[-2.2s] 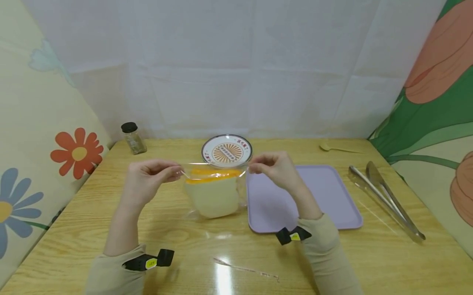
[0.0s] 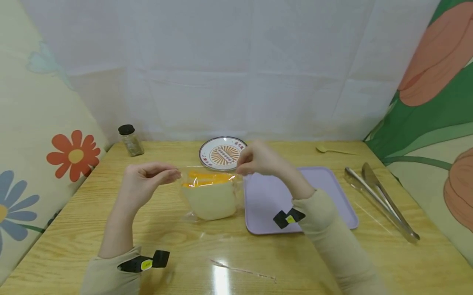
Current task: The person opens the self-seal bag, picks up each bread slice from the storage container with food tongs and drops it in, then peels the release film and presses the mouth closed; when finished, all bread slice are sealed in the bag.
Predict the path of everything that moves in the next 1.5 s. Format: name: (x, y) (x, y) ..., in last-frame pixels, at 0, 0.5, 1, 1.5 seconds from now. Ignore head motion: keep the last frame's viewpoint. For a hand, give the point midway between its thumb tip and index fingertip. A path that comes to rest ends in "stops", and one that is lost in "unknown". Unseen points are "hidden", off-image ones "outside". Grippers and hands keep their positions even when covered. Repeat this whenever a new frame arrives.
clear self-seal bag with bread slices: (211, 194) (207, 204) (202, 205) (201, 205)

